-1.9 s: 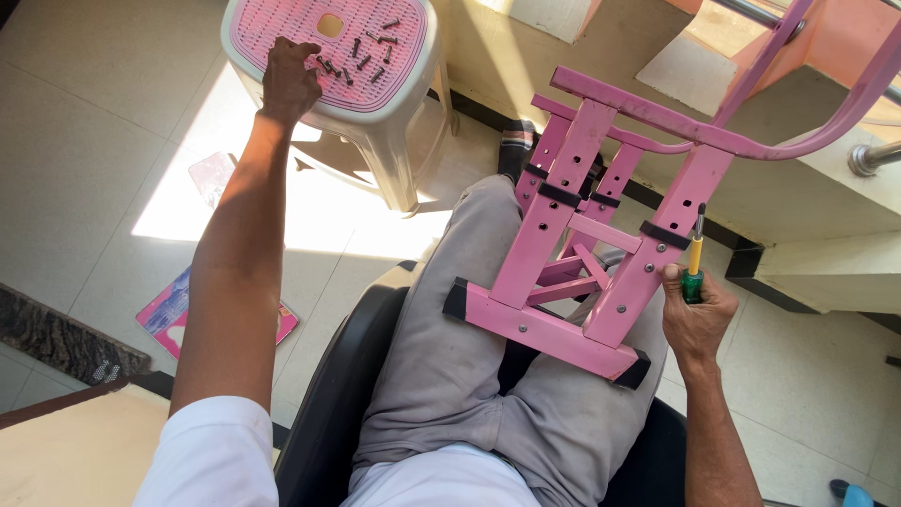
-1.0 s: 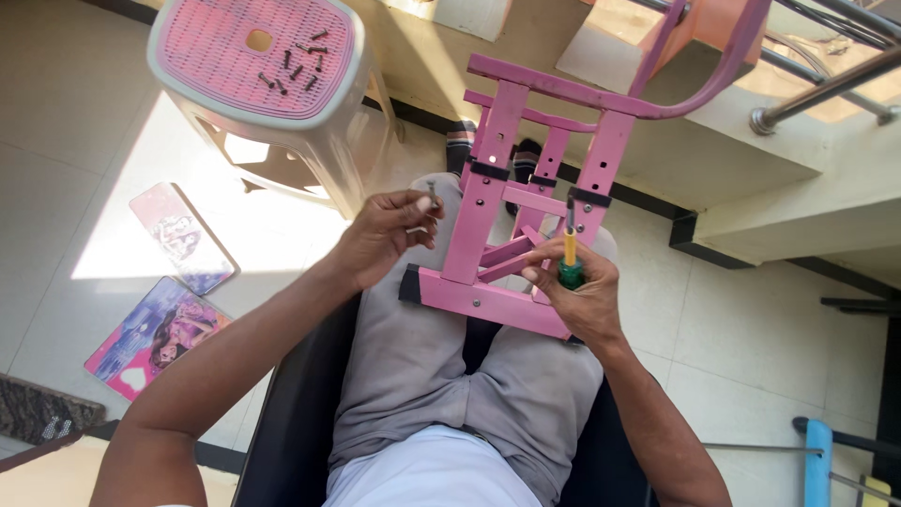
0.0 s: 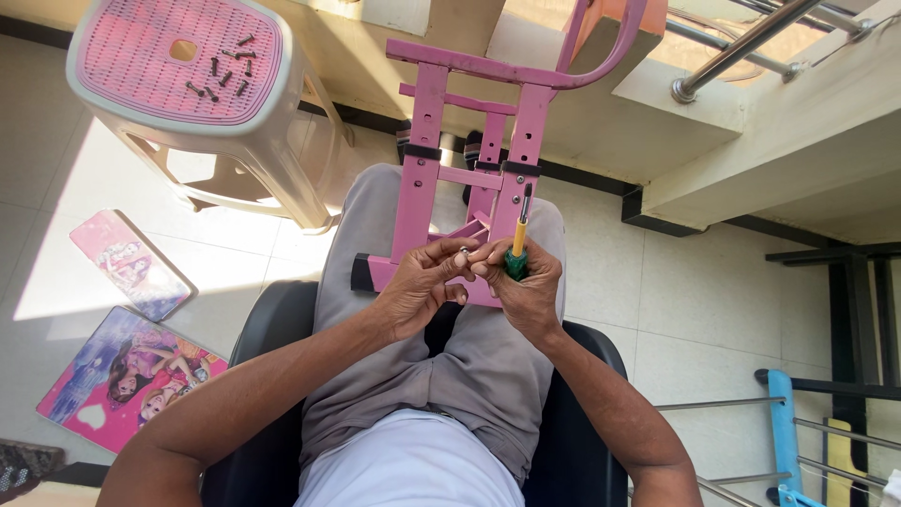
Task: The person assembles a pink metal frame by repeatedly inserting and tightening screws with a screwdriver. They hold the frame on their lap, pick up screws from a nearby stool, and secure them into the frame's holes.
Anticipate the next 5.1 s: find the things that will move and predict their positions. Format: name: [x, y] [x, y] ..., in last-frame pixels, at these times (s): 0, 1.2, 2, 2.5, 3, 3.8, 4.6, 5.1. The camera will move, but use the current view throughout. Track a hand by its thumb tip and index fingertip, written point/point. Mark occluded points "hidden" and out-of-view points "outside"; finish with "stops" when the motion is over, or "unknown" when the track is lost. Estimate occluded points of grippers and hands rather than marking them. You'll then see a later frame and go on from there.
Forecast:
green and yellow screwdriver: [520, 238] [489, 218] [483, 217] [480, 231] [494, 214] [437, 162] [406, 174] [414, 173]
metal screw: [465, 251] [464, 246] [460, 246] [464, 244] [464, 242] [424, 182] hidden hidden
left hand: [458, 257]/[475, 249] [458, 252]/[465, 238] [460, 252]/[464, 238] [455, 243]/[460, 237] [454, 243]/[459, 235] [408, 171]/[420, 173] stops
right hand: [479, 263]/[489, 257] [470, 256]/[471, 242] [472, 253]/[468, 251] [465, 260]/[470, 238] [471, 250]/[473, 239] [426, 192]/[435, 183] [419, 189]/[418, 175] [421, 186]/[422, 171]

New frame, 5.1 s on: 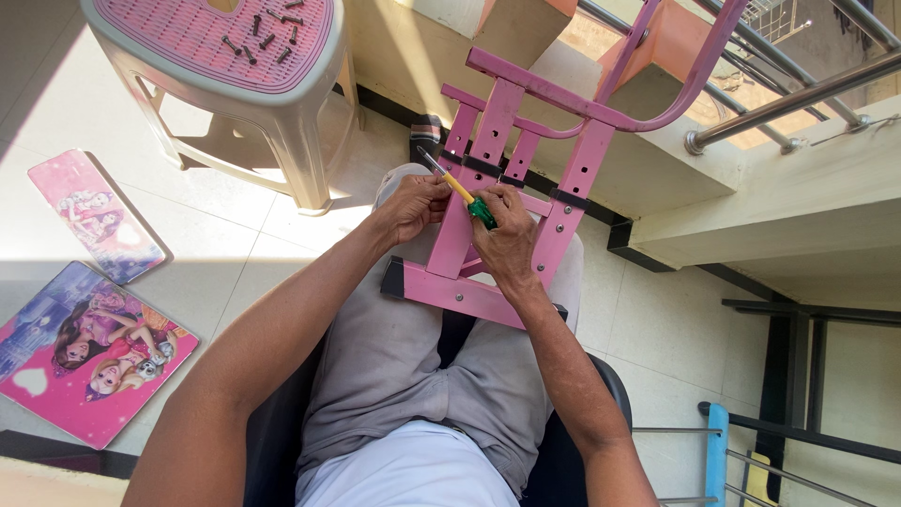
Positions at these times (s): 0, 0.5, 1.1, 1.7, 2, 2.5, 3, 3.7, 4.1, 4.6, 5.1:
green and yellow screwdriver: [463, 193] [465, 193] [468, 198] [448, 209] [449, 205] [451, 203] [450, 202] [451, 200] [451, 198] [472, 192] [481, 193]

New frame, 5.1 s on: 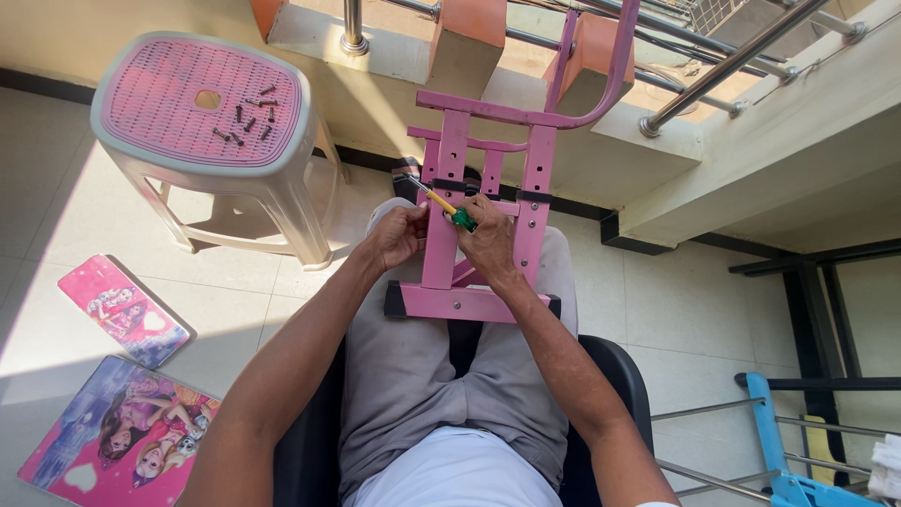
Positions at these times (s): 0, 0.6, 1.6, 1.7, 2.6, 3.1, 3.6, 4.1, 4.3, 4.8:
green and yellow screwdriver: [446, 206] [436, 217] [432, 220] [433, 223] [437, 217] [492, 214] [487, 225] [484, 226] stops
right hand: [450, 217]/[451, 207] [453, 222]/[446, 211] [444, 221]/[450, 205] [443, 222]/[447, 213] [447, 221]/[451, 212] [511, 233]/[516, 216] [487, 239]/[506, 221] [483, 240]/[497, 222] [484, 241]/[492, 228] [478, 235]/[476, 216]

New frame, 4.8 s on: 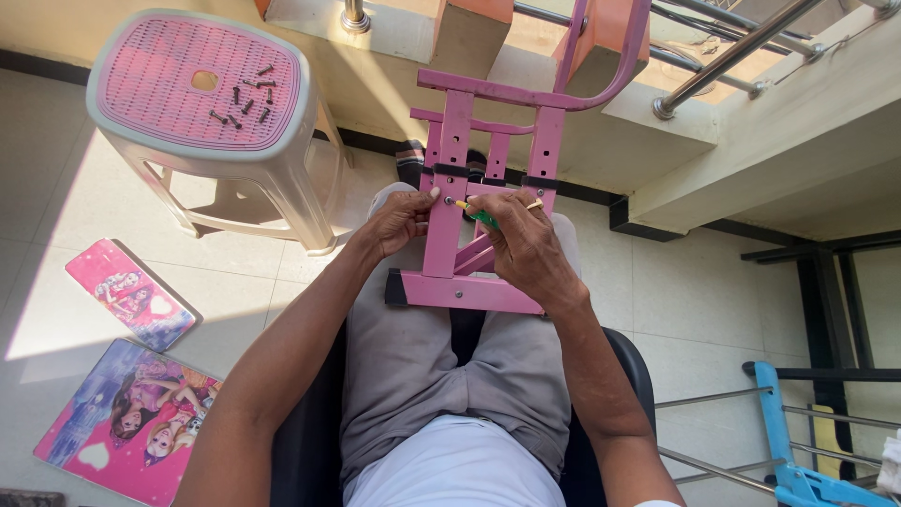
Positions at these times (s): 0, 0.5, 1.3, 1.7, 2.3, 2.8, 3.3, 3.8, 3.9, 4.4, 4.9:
green and yellow screwdriver: [476, 213] [463, 200] hidden hidden [474, 200] [468, 206] [462, 212] [461, 217] [461, 218] [460, 222] [458, 208]
right hand: [477, 223]/[475, 204] [453, 209]/[450, 176] [448, 217]/[448, 179] [456, 222]/[444, 197] [442, 215]/[450, 189] [472, 224]/[439, 189] [444, 223]/[454, 193] [480, 224]/[448, 200] [476, 221]/[444, 200] [443, 233]/[453, 208] [479, 240]/[441, 222]

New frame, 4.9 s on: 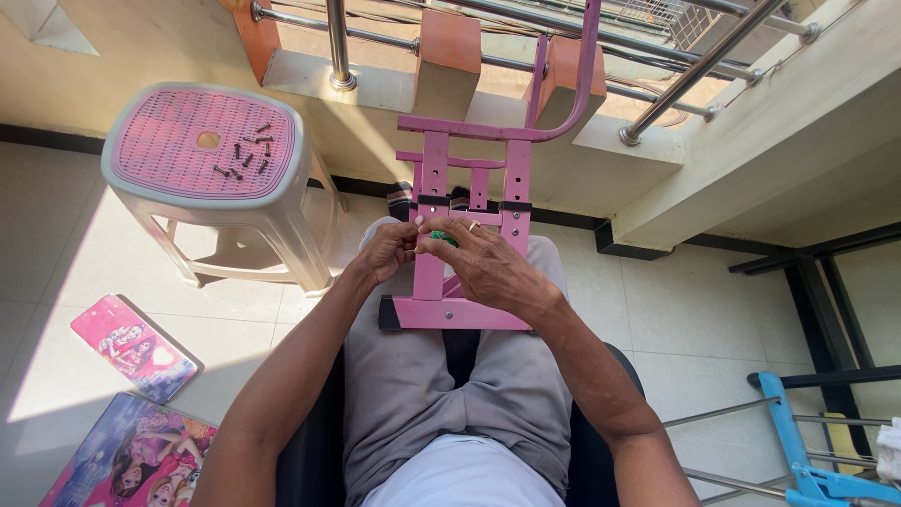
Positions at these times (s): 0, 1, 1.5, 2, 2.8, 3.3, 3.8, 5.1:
right hand: [460, 263]/[423, 249] [424, 258]/[415, 248] [447, 264]/[406, 245] [428, 247]/[414, 233] [429, 249]/[411, 237] [421, 252]/[426, 224] [437, 262]/[418, 249] [426, 251]/[411, 238]

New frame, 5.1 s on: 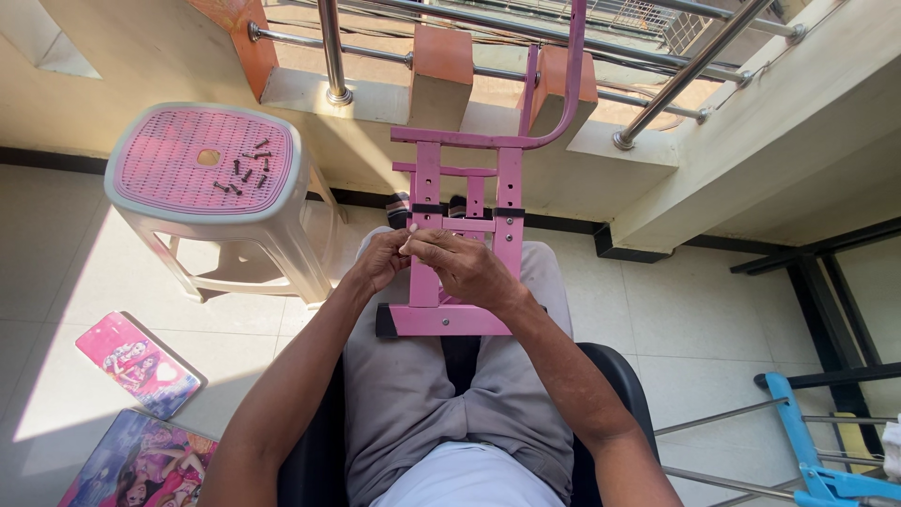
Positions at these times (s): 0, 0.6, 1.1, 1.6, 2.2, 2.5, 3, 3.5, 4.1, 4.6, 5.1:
right hand: [421, 258]/[406, 245] [425, 255]/[422, 230] [435, 239]/[449, 227] [433, 231]/[455, 219] [452, 239]/[477, 239] [443, 246]/[465, 241] [455, 255]/[459, 260] [451, 252]/[458, 251] [451, 256]/[465, 254] [449, 256]/[459, 259] [450, 257]/[457, 255]

